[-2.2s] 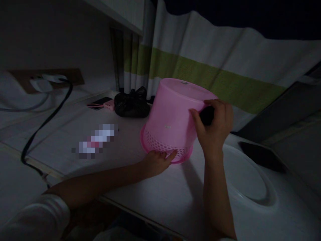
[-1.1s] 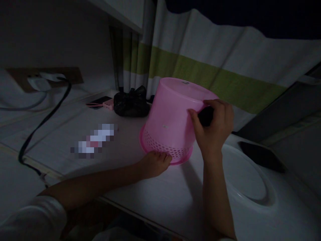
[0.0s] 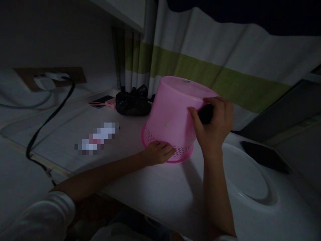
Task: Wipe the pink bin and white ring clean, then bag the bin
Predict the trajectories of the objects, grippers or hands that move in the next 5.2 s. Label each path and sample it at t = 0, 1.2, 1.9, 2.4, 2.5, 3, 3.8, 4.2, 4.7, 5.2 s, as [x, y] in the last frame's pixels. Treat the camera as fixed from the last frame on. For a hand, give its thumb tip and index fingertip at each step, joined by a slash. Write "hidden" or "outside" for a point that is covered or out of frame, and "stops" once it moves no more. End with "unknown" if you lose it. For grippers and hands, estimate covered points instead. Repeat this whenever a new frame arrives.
black cleaning cloth: [206, 114] [206, 114] [205, 114] [210, 112] [201, 113] [173, 135] [191, 99] [173, 132] [163, 113] [162, 118]
left hand: [172, 151]/[172, 150] [152, 149]/[157, 148] [180, 195]/[170, 185] [179, 173]/[181, 166] [178, 172]/[179, 164] [176, 172]/[174, 168] [176, 175]/[176, 164] [167, 175]/[171, 158] [168, 176]/[169, 158] [167, 164]/[166, 156]
right hand: [190, 109]/[204, 100] [191, 110]/[204, 100] [190, 110]/[206, 100] [191, 116]/[216, 100] [189, 116]/[207, 100] [171, 143]/[164, 139] [174, 118]/[174, 104] [170, 141]/[162, 134] [162, 124]/[157, 117] [162, 128]/[155, 121]

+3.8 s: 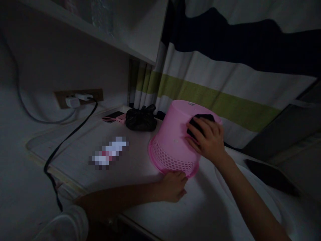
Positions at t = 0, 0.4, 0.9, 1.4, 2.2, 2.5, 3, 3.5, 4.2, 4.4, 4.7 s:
black cleaning cloth: [201, 124] [183, 150] [175, 133] [174, 137] [188, 141] [197, 137] [207, 122] [189, 156] [205, 130] [204, 130] [206, 128]
left hand: [186, 195]/[185, 183] [177, 195]/[179, 175] [178, 195]/[177, 176] [177, 182]/[175, 174] [167, 187]/[170, 176] [162, 180]/[165, 178] [159, 172]/[156, 174] [155, 170]/[153, 172] [167, 181]/[164, 180] [175, 189]/[174, 188] [180, 187]/[180, 186]
right hand: [186, 138]/[187, 127] [180, 158]/[173, 151] [174, 142]/[169, 136] [174, 146]/[168, 140] [186, 151]/[178, 143] [192, 148]/[185, 140] [202, 134]/[198, 122] [184, 165]/[177, 159] [202, 133]/[200, 121] [201, 133]/[199, 121] [202, 137]/[198, 126]

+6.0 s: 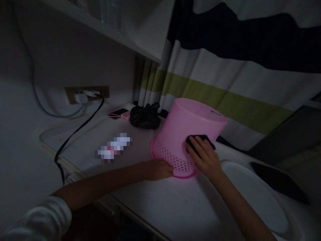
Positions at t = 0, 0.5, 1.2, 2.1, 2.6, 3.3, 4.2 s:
pink plastic bin: [186, 137] [191, 142] [190, 141] [186, 139] [184, 139] [191, 139] [189, 141]
black cleaning cloth: [200, 142] [212, 128] [211, 124] [200, 133] [200, 130] [187, 145] [205, 121]
left hand: [168, 174]/[168, 176] [164, 171]/[163, 175] [161, 167]/[160, 169] [180, 185]/[180, 185] [180, 180]/[182, 181] [163, 172]/[167, 175] [188, 188]/[188, 187]
right hand: [192, 152]/[185, 145] [203, 139]/[198, 130] [207, 134]/[202, 121] [194, 147]/[187, 137] [194, 141]/[187, 132] [183, 155]/[176, 145] [197, 133]/[192, 120]

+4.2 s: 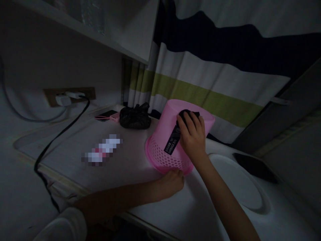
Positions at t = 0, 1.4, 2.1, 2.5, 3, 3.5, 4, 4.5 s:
black cleaning cloth: [188, 117] [177, 140] [182, 118] [180, 134] [187, 121] [177, 153] [193, 118] [192, 119]
left hand: [179, 181]/[179, 180] [161, 173]/[160, 174] [172, 189]/[172, 180] [171, 181]/[172, 178] [163, 178]/[167, 177] [153, 168]/[155, 170] [153, 165]/[155, 167] [170, 178]/[170, 176]
right hand: [182, 128]/[177, 117] [175, 151]/[166, 144] [181, 125]/[175, 115] [175, 147]/[167, 140] [184, 132]/[177, 124] [174, 164]/[165, 157] [195, 127]/[189, 117] [192, 126]/[185, 116]

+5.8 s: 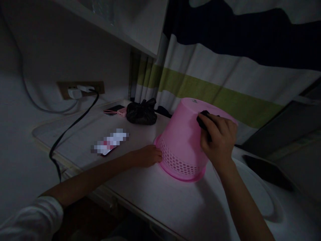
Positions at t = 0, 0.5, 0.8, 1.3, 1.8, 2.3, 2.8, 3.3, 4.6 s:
black cleaning cloth: [205, 120] [206, 125] [184, 153] [205, 110] [195, 161] [221, 130] [218, 107] [197, 106] [213, 114]
left hand: [157, 162]/[159, 163] [176, 182]/[177, 181] [177, 177]/[179, 176] [173, 180]/[175, 180] [173, 178]/[173, 178] [169, 178]/[173, 179] [167, 178]/[173, 179] [168, 178]/[174, 179] [169, 174]/[177, 175]
right hand: [203, 128]/[200, 115] [197, 139]/[191, 129] [180, 166]/[172, 158] [205, 121]/[200, 108] [195, 168]/[186, 164] [214, 144]/[210, 134] [214, 106]/[208, 105] [195, 108]/[184, 103] [211, 115]/[200, 110]

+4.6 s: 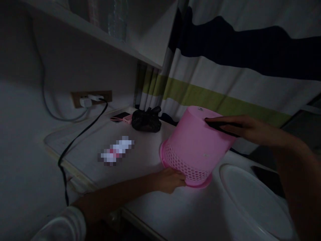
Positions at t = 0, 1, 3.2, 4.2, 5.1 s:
pink plastic bin: [195, 147] [200, 138] [207, 135] stops
black cleaning cloth: [222, 126] [223, 181] [242, 168] [193, 158] [192, 165]
white plastic ring: [257, 204] [257, 204] [213, 127] [215, 125] [224, 114]
left hand: [176, 186]/[184, 187] [181, 170]/[187, 170] [190, 107]/[192, 125] [189, 110]/[197, 126] [186, 108]/[192, 127]
right hand: [220, 128]/[208, 121] [222, 184]/[221, 176] [258, 149]/[249, 151] [195, 149]/[198, 143] [199, 150]/[198, 155]

